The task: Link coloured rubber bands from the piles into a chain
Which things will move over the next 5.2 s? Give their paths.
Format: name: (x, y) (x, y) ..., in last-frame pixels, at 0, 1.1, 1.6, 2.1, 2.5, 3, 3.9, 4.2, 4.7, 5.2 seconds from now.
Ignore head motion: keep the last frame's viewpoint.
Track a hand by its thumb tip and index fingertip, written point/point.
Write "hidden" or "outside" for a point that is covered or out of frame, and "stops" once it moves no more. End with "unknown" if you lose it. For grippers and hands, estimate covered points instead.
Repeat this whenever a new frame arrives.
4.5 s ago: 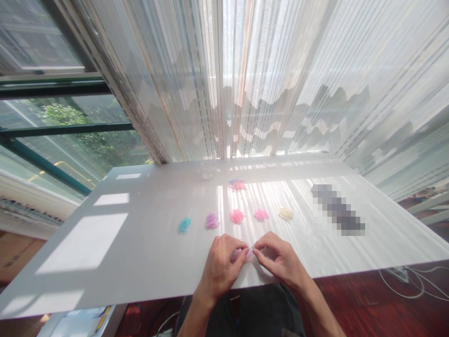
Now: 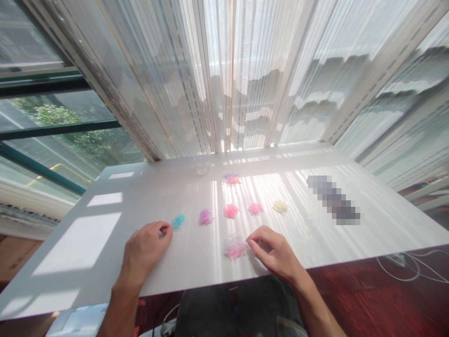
left hand: (166, 230)/(167, 230) (214, 248)/(216, 246) (224, 252)/(224, 253) (219, 249)/(222, 250) (230, 246)/(231, 246) (237, 246)/(240, 244) (237, 247)/(238, 244) (236, 246)/(238, 244) stops

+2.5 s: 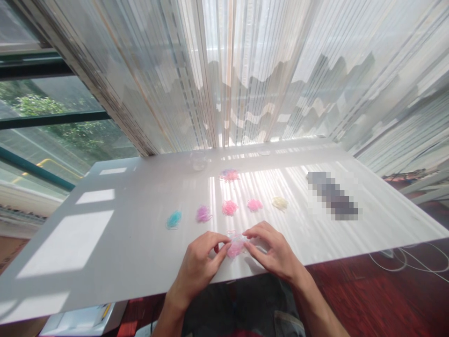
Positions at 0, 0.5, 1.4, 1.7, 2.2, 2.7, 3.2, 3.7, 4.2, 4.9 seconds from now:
left hand: (228, 245)/(230, 244) (236, 244)/(239, 242) (236, 245)/(237, 242) (235, 244)/(237, 242) (234, 243)/(235, 241) (233, 242)/(234, 241) (234, 242)/(234, 241) (234, 241)/(233, 242) (224, 241)/(225, 242) (167, 228)/(166, 227)

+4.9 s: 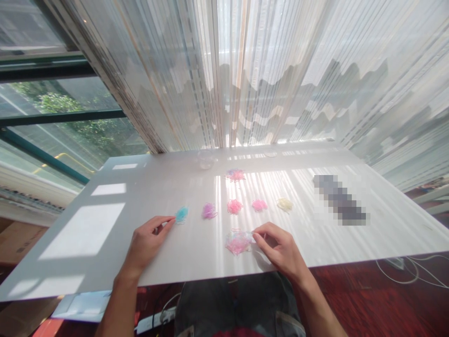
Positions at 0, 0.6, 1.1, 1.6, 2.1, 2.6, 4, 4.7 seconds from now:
left hand: (175, 222)/(174, 222) (175, 221)/(175, 220) (242, 239)/(245, 235) (242, 242)/(246, 239) stops

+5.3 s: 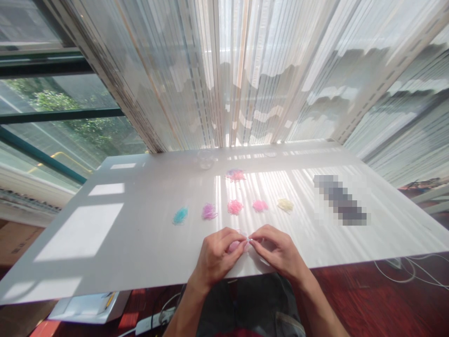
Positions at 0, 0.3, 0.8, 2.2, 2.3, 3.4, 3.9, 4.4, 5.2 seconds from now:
left hand: (244, 242)/(247, 242) (243, 242)/(246, 242) (244, 242)/(247, 242) (243, 242)/(246, 242) (243, 242)/(246, 243) (242, 242)/(243, 242) (218, 236)/(220, 237) (168, 217)/(169, 216) (168, 217)/(166, 218)

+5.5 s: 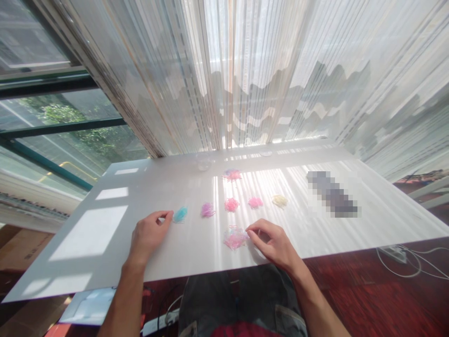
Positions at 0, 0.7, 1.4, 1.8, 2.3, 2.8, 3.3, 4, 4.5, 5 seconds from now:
left hand: (170, 214)/(169, 217) (170, 214)/(172, 211) (230, 243)/(234, 237) (231, 238)/(234, 237) (232, 239)/(235, 239) (235, 236)/(236, 233) (234, 235)/(236, 235) (237, 238)/(239, 237) (236, 237)/(237, 237) (235, 237)/(236, 239)
right hand: (250, 231)/(248, 236) (250, 231)/(248, 236) (249, 234)/(245, 235) (246, 239)/(243, 235) (241, 238)/(237, 236) (244, 234)/(241, 235) stops

